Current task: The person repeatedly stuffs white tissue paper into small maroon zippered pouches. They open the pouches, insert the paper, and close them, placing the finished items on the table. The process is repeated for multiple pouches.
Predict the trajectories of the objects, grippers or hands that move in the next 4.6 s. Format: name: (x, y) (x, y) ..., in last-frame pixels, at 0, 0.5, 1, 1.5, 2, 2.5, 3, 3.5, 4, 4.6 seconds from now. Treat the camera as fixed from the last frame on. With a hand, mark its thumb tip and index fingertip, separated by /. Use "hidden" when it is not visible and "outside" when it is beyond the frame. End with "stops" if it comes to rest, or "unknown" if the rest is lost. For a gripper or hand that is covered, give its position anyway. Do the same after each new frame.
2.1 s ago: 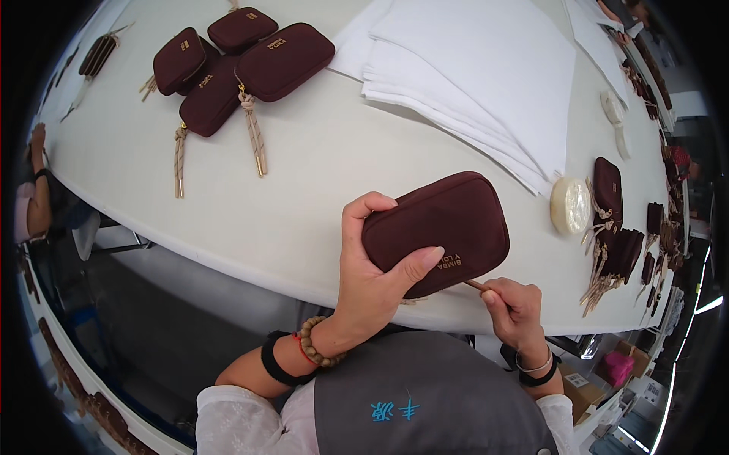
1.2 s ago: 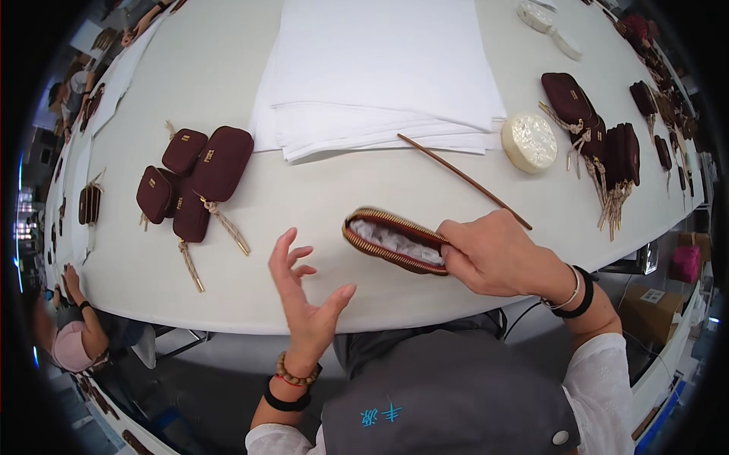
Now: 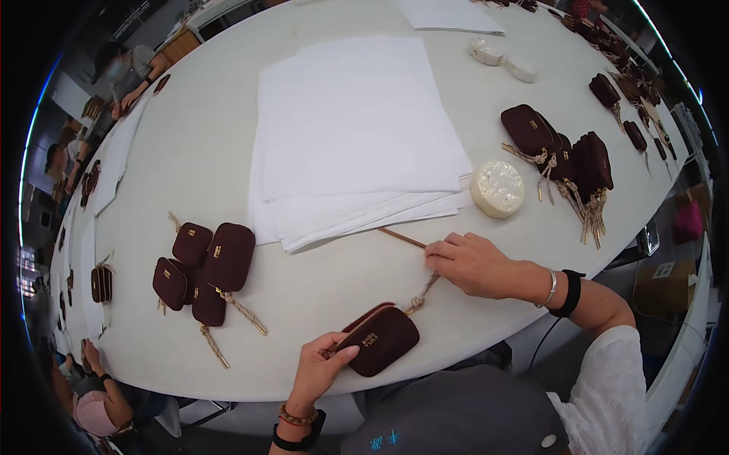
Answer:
maroon zippered pouch with gold lettering: (378, 339) (394, 355) (397, 356) (401, 355) (399, 348) stops
white tissue paper sheet: (355, 119) (349, 115) (362, 121) (364, 117) (341, 122) (340, 118) (343, 121) stops
cream tape roll: (498, 189) (498, 189) (498, 189) (529, 155) (522, 156) stops
left hand: (357, 348)/(358, 338) (372, 337)/(373, 346) (371, 337)/(374, 342) (373, 338)/(379, 340) (346, 311)/(349, 296) (379, 289)/(378, 273) (387, 286)/(386, 268) (379, 256)/(378, 224) (387, 180)/(362, 166) (368, 170)/(355, 172)
right hand: (447, 275)/(438, 269) (401, 163)/(402, 165) (398, 186)/(399, 187) (477, 160)/(479, 152) (411, 183)/(412, 188) (416, 168)/(424, 167) (412, 164)/(417, 162) (406, 182)/(415, 182) (403, 187)/(408, 192) (387, 172)/(390, 164)

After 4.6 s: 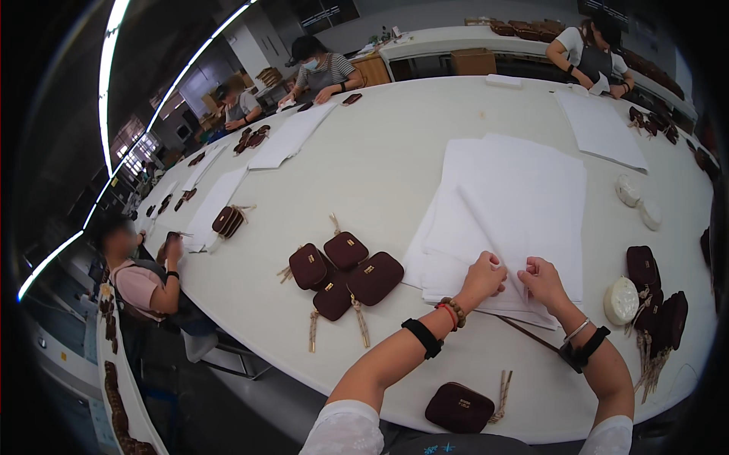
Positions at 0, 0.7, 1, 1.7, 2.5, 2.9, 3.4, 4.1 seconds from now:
maroon zippered pouch with gold lettering: (459, 407) (459, 407) (459, 407) (461, 418) (463, 422) (462, 424) (458, 428) (470, 429)
white tissue paper sheet: (507, 222) (503, 238) (516, 244) (525, 300) (469, 336) (470, 334) (454, 331) (451, 343)
left hand: (508, 268)/(497, 265) (485, 269)/(490, 277) (491, 269)/(496, 279) (439, 419)/(441, 411) (415, 394)/(428, 382) (413, 402)/(439, 391) (436, 426)/(442, 418) (445, 439)/(460, 412)
right hand: (519, 276)/(524, 270) (531, 264)/(532, 259) (544, 250)/(539, 253) (504, 374)/(499, 365) (488, 412)/(479, 416) (487, 434)/(477, 425) (511, 418)/(506, 409) (494, 416)/(499, 431)

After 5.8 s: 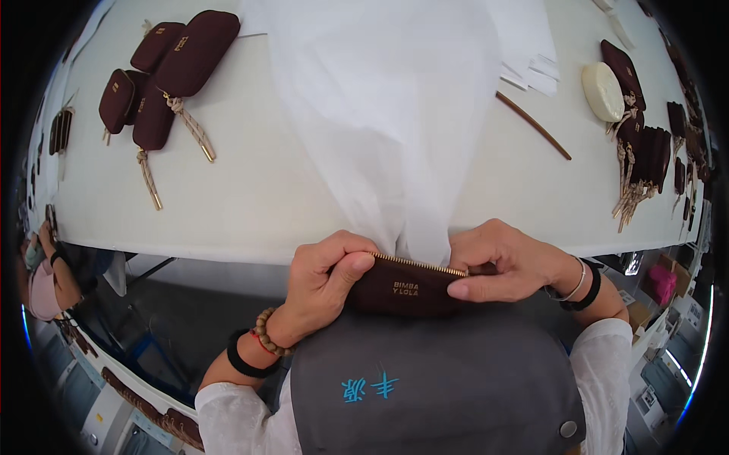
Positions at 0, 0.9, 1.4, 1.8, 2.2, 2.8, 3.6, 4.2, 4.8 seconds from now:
maroon zippered pouch with gold lettering: (406, 287) (411, 251) (406, 255) (404, 278) (407, 252) (400, 254) (400, 254) (391, 260) (397, 272)
white tissue paper sheet: (387, 119) (402, 107) (423, 113) (373, 128) (371, 109) (361, 93) (349, 146) (310, 165) (353, 203)
left hand: (362, 251)/(370, 247) (323, 225)/(327, 209) (337, 202)/(343, 198) (365, 260)/(352, 227) (331, 214)/(342, 200) (334, 194)/(350, 182) (306, 236)/(306, 219) (369, 224)/(361, 218) (364, 266)/(362, 259)
right hand: (454, 291)/(468, 286) (469, 232)/(476, 230) (460, 258)/(463, 234) (444, 265)/(462, 250) (457, 221)/(453, 210) (439, 199)/(431, 194) (456, 225)/(467, 220) (430, 232)/(417, 222) (407, 268)/(400, 250)

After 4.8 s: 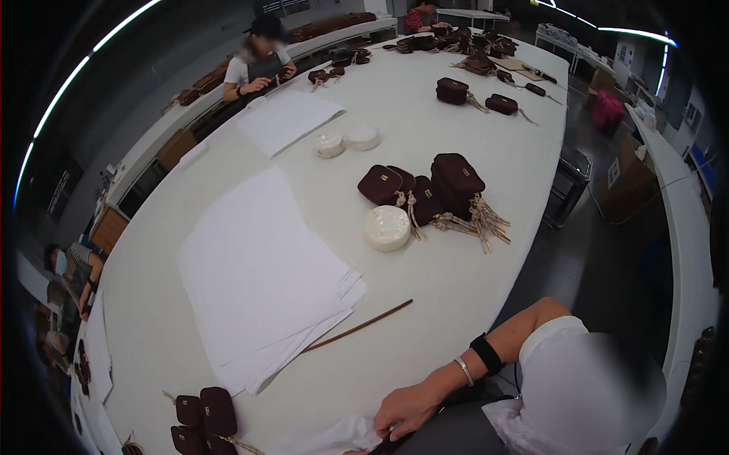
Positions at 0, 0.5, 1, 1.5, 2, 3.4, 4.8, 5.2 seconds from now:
maroon zippered pouch with gold lettering: (393, 445) (381, 435) (377, 437) (377, 432) (384, 427) (388, 435) (379, 432) (379, 432)
white tissue paper sheet: (338, 436) (318, 426) (330, 413) (310, 408) (322, 416) (320, 404) (321, 399) (337, 400)
stack of flat maroon pouches: (457, 182) (457, 182) (457, 182) (456, 188) (307, 298) hidden hidden hidden
left hand: outside/(370, 453) (353, 447)/(352, 446) (344, 438)/(343, 430) (359, 422)/(342, 407) (370, 432)/(359, 416) (366, 437)/(362, 435) (329, 435)/(331, 419) (340, 438)/(337, 433)
right hand: (395, 439)/(386, 435) (376, 417)/(369, 413) (385, 359)/(377, 346) (458, 187)/(452, 196) (290, 287)/(300, 291) (406, 425)/(386, 416) (359, 392)/(367, 395) (392, 377)/(400, 371)

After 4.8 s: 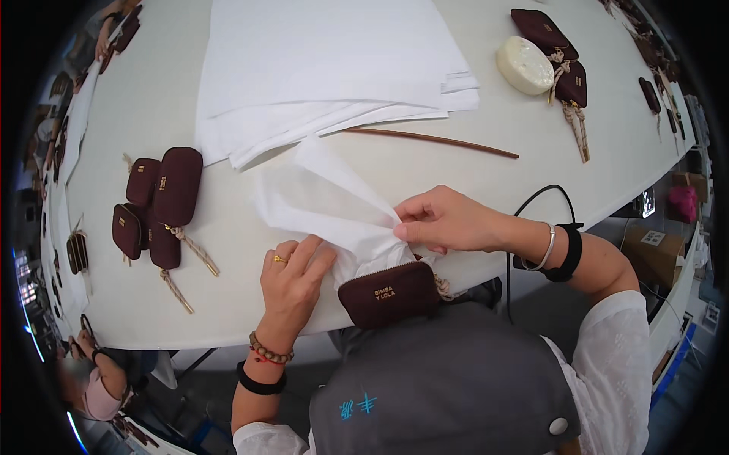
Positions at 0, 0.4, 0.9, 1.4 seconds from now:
maroon zippered pouch with gold lettering: (388, 295) (388, 295) (399, 309) (403, 319)
white tissue paper sheet: (336, 210) (357, 221) (351, 233) (373, 264)
left hand: (316, 264)/(334, 245) (332, 277)/(333, 269) (346, 300)/(338, 294) (366, 319)/(350, 299)
right hand: (401, 226)/(402, 235) (444, 229)/(454, 227) (431, 291)/(425, 275) (426, 295)/(429, 286)

